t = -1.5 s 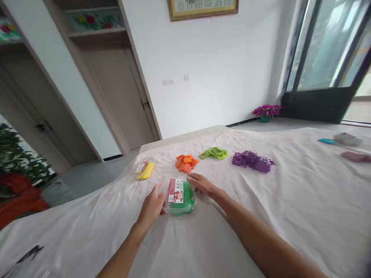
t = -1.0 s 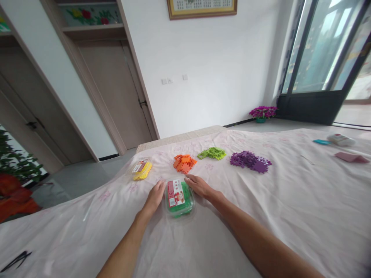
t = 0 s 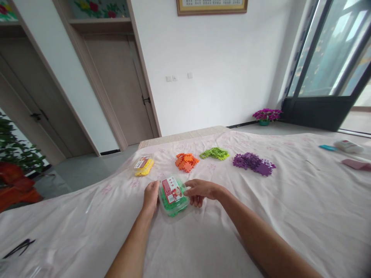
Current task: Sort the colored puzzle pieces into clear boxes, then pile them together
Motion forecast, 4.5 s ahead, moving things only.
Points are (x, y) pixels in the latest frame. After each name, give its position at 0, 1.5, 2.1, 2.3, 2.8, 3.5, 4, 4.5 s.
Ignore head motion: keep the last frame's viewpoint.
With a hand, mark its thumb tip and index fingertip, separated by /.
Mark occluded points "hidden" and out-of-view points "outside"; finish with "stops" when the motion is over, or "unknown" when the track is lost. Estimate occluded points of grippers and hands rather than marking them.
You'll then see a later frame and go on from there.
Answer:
clear labeled box of green pieces: (173, 195) (172, 196) (172, 195) (170, 192) (134, 189) (130, 186) stops
right hand: (184, 196)/(182, 195) (181, 189)/(183, 195) (181, 185)/(183, 192) (183, 181)/(182, 187) (184, 190)/(179, 187) (185, 186)/(181, 184) stops

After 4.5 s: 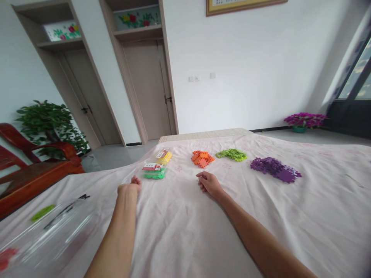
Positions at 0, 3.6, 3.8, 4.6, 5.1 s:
clear plastic lid: hidden (195, 156) (206, 134) hidden hidden
pile of orange puzzle pieces: (202, 158) (202, 158) (202, 158) (200, 159) (204, 168)
right hand: (200, 179)/(196, 177) (196, 157)/(193, 157) (212, 141)/(209, 137) (202, 153)/(198, 152) (205, 158)/(201, 161)

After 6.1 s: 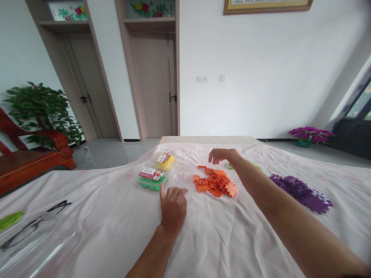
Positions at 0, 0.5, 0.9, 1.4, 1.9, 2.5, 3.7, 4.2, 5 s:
clear plastic box: (177, 185) (178, 185) (182, 192) (183, 202) (186, 201) (188, 201) (191, 204) (187, 201) (195, 205)
pile of orange puzzle pieces: (216, 182) (216, 184) (229, 202) (250, 238) stops
orange square frame piece: (215, 161) (211, 168) hidden hidden hidden hidden hidden hidden hidden
orange square frame piece: hidden hidden hidden hidden hidden (212, 204) (218, 180) (204, 188) (190, 207)
left hand: (183, 195)/(189, 191) (183, 196)/(191, 192) (187, 204)/(195, 204) (191, 209)/(196, 204) (177, 193)/(181, 185) (181, 195)/(187, 190) (216, 224)/(214, 200) (181, 191)/(179, 197) (187, 204)/(194, 202)
right hand: (216, 161)/(210, 162) (217, 168)/(209, 170) (224, 181)/(218, 186) (251, 184)/(238, 181) (227, 189)/(220, 176) (222, 206)/(214, 201) (225, 179)/(220, 175) (211, 186)/(204, 181) (211, 186)/(206, 186)

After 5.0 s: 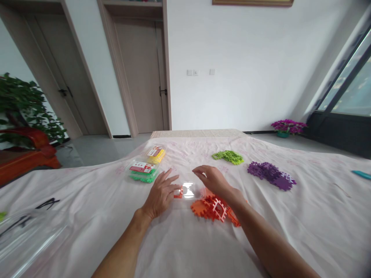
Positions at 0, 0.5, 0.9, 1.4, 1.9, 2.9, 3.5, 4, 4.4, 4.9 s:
clear plastic box: (182, 191) (182, 190) (180, 188) (179, 187) stops
orange square frame piece: (178, 193) (177, 190) (176, 188) (175, 188) (175, 188) (174, 186) (173, 186) (173, 186) (173, 186) hidden
solid orange puzzle piece: (199, 208) (197, 207) (193, 209) (192, 208) (188, 193) (186, 183) stops
solid orange puzzle piece: hidden hidden hidden hidden hidden (204, 191) (205, 191) (206, 191) (182, 178) (173, 185)
left hand: (175, 191)/(182, 188) (178, 187)/(177, 196) (178, 188)/(179, 187) (178, 191)/(174, 174) (178, 190)/(173, 175) (177, 188)/(171, 174) (177, 189)/(171, 174) (176, 188)/(170, 172) (177, 187)/(169, 168) (178, 188)/(169, 168)
right hand: (196, 173)/(192, 174) (206, 204)/(199, 203) (197, 209)/(196, 210) (196, 210)/(193, 207) (190, 200)/(185, 189) (210, 180)/(209, 181) (210, 199)/(204, 187) (211, 198)/(205, 186) (186, 185)/(182, 174) (178, 187)/(174, 182)

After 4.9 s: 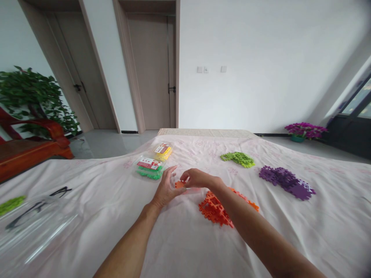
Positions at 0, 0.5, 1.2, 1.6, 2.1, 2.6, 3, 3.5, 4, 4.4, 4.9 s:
solid light orange puzzle piece: hidden hidden hidden (208, 168) (196, 183) (192, 179) stops
orange square frame piece: hidden hidden hidden hidden hidden hidden (212, 195) (210, 193) (212, 190) (208, 173) (205, 177)
right hand: (186, 187)/(181, 182) (219, 175)/(217, 175) (227, 193)/(223, 184) (212, 172)/(209, 166) (205, 176)/(201, 171) (224, 194)/(219, 186) (219, 200)/(209, 191) (216, 201)/(207, 194) (217, 191)/(212, 188) (212, 171)/(209, 170) (207, 181)/(205, 176)

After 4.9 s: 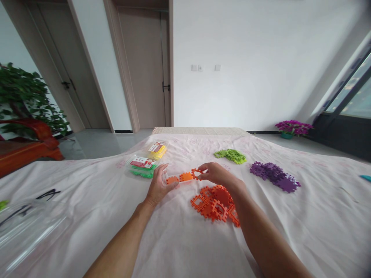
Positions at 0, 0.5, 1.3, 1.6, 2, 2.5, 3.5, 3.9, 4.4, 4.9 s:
pile of orange puzzle pieces: (216, 204) (216, 204) (216, 204) (216, 204) (216, 204) (216, 204) (216, 204) (216, 204) (220, 203) (217, 183)
orange square frame piece: (198, 174) (196, 167) (173, 180) (173, 180) (171, 179) (171, 179) (173, 180) (171, 179) stops
solid orange puzzle piece: hidden hidden hidden hidden hidden (219, 194) (188, 178) (185, 175) stops
right hand: (199, 177)/(198, 173) (196, 176)/(195, 167) (179, 183)/(175, 174) (181, 178)/(177, 177) (214, 178)/(212, 176) (221, 191)/(215, 189) (193, 173)/(188, 172) (199, 170)/(196, 163) (208, 225)/(198, 204) (206, 196)/(199, 183)

